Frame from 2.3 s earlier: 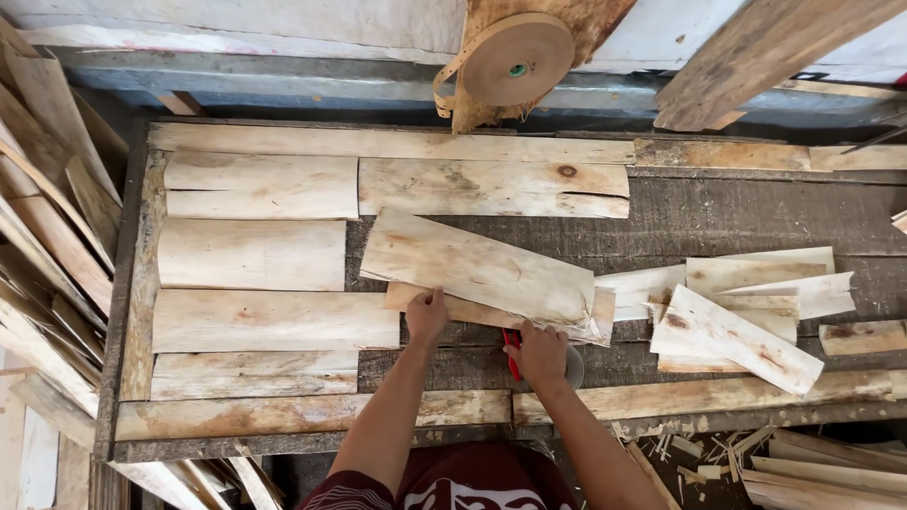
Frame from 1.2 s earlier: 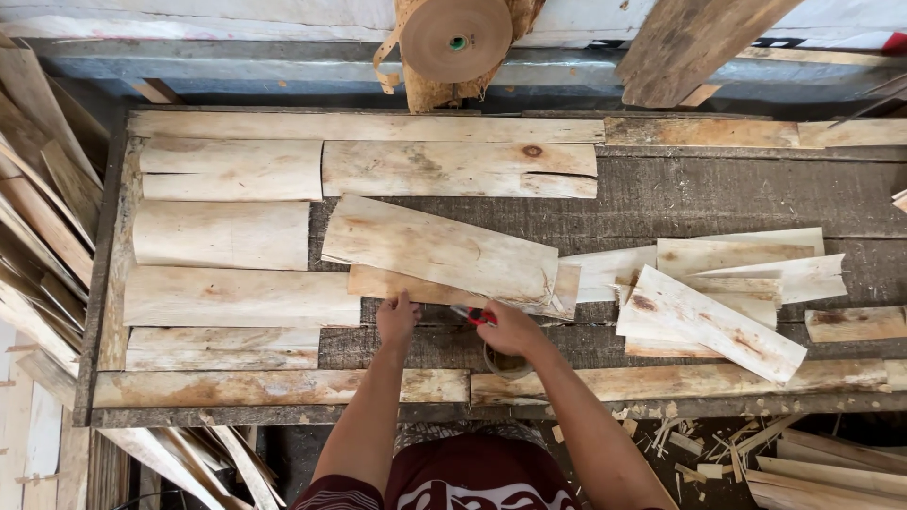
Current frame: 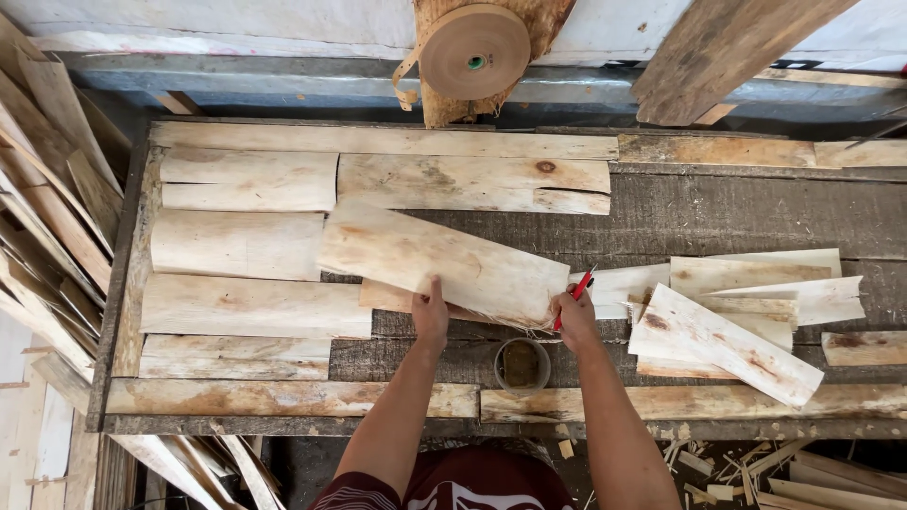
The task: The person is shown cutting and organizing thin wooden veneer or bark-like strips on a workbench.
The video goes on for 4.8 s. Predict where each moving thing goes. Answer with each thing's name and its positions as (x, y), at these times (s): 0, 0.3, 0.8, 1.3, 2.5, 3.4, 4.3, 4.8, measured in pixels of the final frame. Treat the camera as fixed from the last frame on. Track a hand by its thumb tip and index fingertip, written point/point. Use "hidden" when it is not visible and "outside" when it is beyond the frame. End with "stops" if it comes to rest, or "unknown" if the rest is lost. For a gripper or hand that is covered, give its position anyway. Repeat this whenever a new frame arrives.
red utility knife: (575, 296) (568, 294) (553, 274) (531, 296) (496, 250) (487, 251) (536, 249) (494, 250)
wide pale veneer sheet with frayed corner: (444, 265) (424, 259) (429, 299) (391, 287) stops
left hand: (437, 277)/(438, 286) (414, 266)/(406, 257) (423, 277)/(416, 268) (416, 255)/(399, 245) (476, 300)/(472, 268) stops
right hand: (559, 296)/(566, 289) (552, 299)/(550, 286) (541, 265)/(546, 251) (515, 297)/(516, 297) (510, 254)/(498, 244) (506, 253)/(490, 242) (553, 247)/(538, 241) (513, 248)/(482, 243)

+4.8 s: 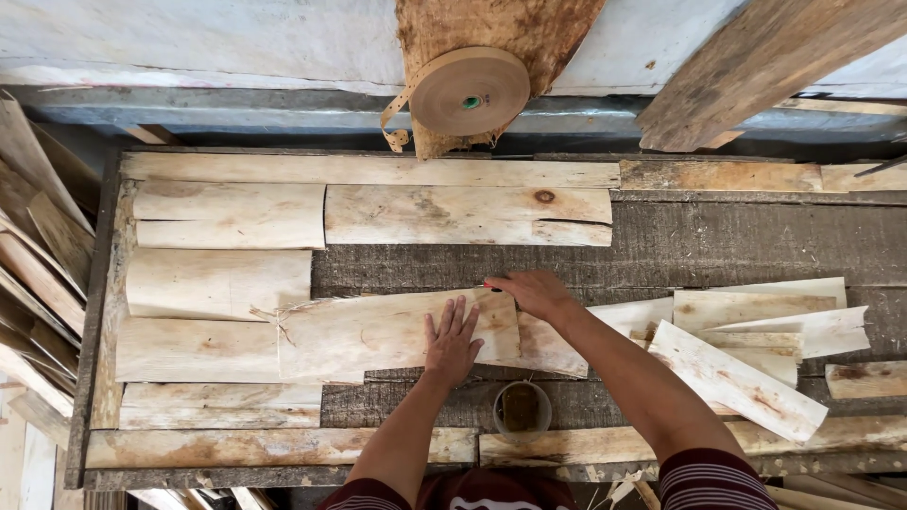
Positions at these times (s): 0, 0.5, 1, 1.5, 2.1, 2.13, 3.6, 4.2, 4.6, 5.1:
red utility knife: (499, 288) (493, 289) (513, 283) (534, 282) (512, 285) (512, 286) (512, 305) (564, 312) (582, 302) (582, 302)
right hand: (519, 286)/(486, 280) (514, 285)/(481, 282) (536, 287)/(509, 279) (559, 285)/(526, 274) (527, 295)/(508, 277) (525, 297)/(505, 279) (537, 306)/(507, 294) (579, 318)/(569, 301) (509, 300)/(502, 285) (510, 288)/(514, 287)

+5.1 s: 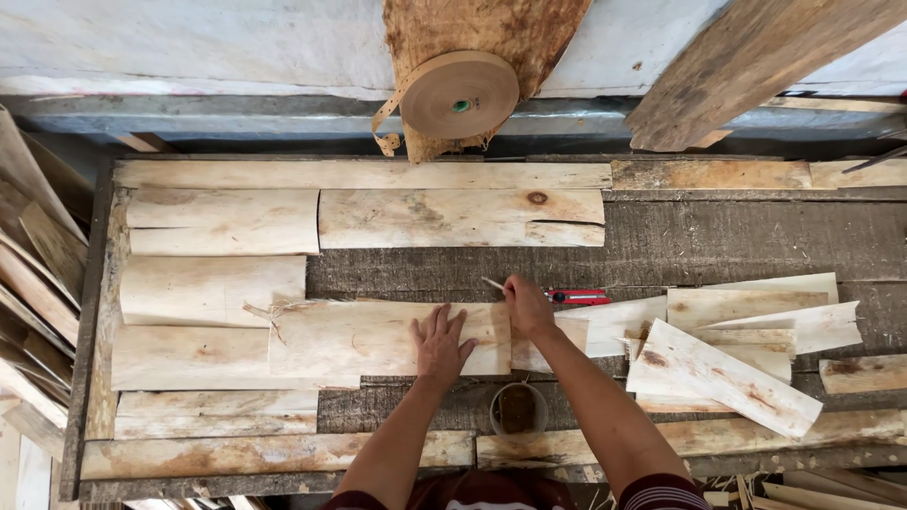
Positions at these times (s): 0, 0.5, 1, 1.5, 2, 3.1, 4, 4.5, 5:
wide pale veneer sheet with frayed corner: (390, 339) (391, 344) (394, 346) (386, 349) (379, 374) (352, 361) (448, 310) stops
thin veneer sliver: (496, 285) (501, 277) (497, 274) (512, 292) (532, 307) hidden (458, 466) stops
left hand: (476, 341)/(462, 310) (480, 347)/(463, 314) (483, 341)/(465, 313) (463, 340)/(446, 317) (449, 307)/(438, 303) (265, 347)/(274, 340) (398, 327)/(384, 324) (420, 328)/(411, 324) (425, 326)/(410, 310)
right hand: (507, 288)/(510, 287) (504, 286)/(508, 282) (497, 278)/(497, 275) (510, 301)/(509, 298) (531, 314)/(531, 309) (500, 378)/(497, 375) (554, 325)/(558, 307) (555, 313)/(556, 306) (584, 298)/(579, 285)

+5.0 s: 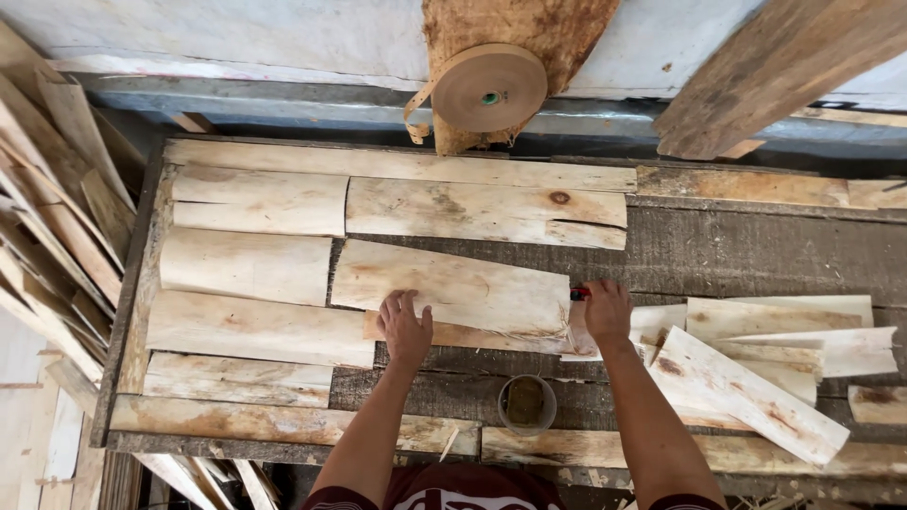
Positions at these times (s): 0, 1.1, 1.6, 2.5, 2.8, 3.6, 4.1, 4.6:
red utility knife: (582, 292) (569, 286) (448, 313) (406, 358) (390, 350) (278, 259) (293, 214) (294, 205)
left hand: (428, 309)/(415, 292) (408, 324)/(394, 307) (362, 320)/(349, 306) (356, 351)/(349, 329) (340, 341)/(332, 320) (296, 259)/(288, 234) (301, 228)/(287, 199) (304, 226)/(288, 197)
right hand: (589, 295)/(585, 282) (567, 283)/(581, 283) (466, 315)/(476, 315) (421, 357)/(432, 355) (408, 344)/(422, 348) (341, 271)/(351, 258) (353, 236)/(362, 219) (352, 233)/(361, 214)

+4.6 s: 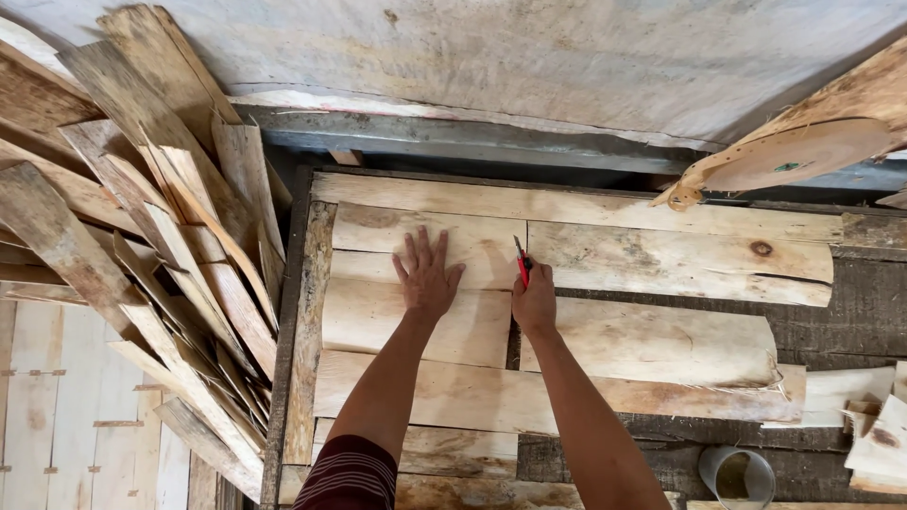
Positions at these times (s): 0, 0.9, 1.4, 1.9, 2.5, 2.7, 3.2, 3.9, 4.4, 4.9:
red utility knife: (522, 265) (538, 268) (538, 269) (538, 268) (547, 269) (539, 258) (513, 249) (514, 252) (525, 242) (558, 272)
left hand: (463, 265)/(442, 231) (448, 250)/(425, 222) (449, 253)/(420, 220) (453, 254)/(419, 219) (464, 261)/(419, 218) (464, 262)/(420, 218) (465, 263)/(421, 218) (487, 264)/(480, 230) (510, 274)/(493, 232) (508, 272)/(490, 230)
right hand: (520, 274)/(527, 253) (522, 272)/(531, 272) (522, 273)/(533, 272) (522, 276)/(531, 273) (525, 273)/(538, 272) (528, 263)/(536, 259) (515, 258)/(526, 232) (513, 255)/(525, 233) (523, 251)/(532, 229) (549, 281)/(568, 267)

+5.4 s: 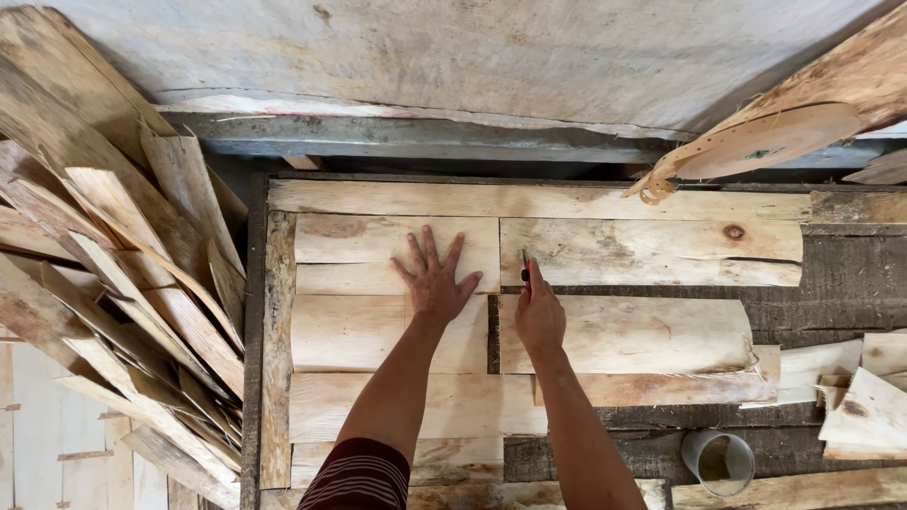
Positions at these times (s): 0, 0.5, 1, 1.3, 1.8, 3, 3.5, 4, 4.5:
red utility knife: (526, 272) (524, 273) (521, 276) (521, 275) (523, 277) (520, 303) (516, 304) (528, 283) (534, 276)
left hand: (481, 274)/(460, 233) (479, 276)/(459, 239) (471, 278)/(495, 244) (466, 287)/(501, 255) (475, 314)/(501, 255) (466, 306)/(501, 254) (468, 305)/(503, 254) (462, 302)/(500, 253) (464, 295)/(495, 253)
right hand: (524, 289)/(536, 258) (524, 292)/(533, 258) (521, 295)/(531, 261) (520, 296)/(531, 261) (520, 296)/(532, 264) (491, 316)/(519, 301) (478, 321)/(519, 293) (522, 290)/(526, 279) (526, 285)/(549, 266)

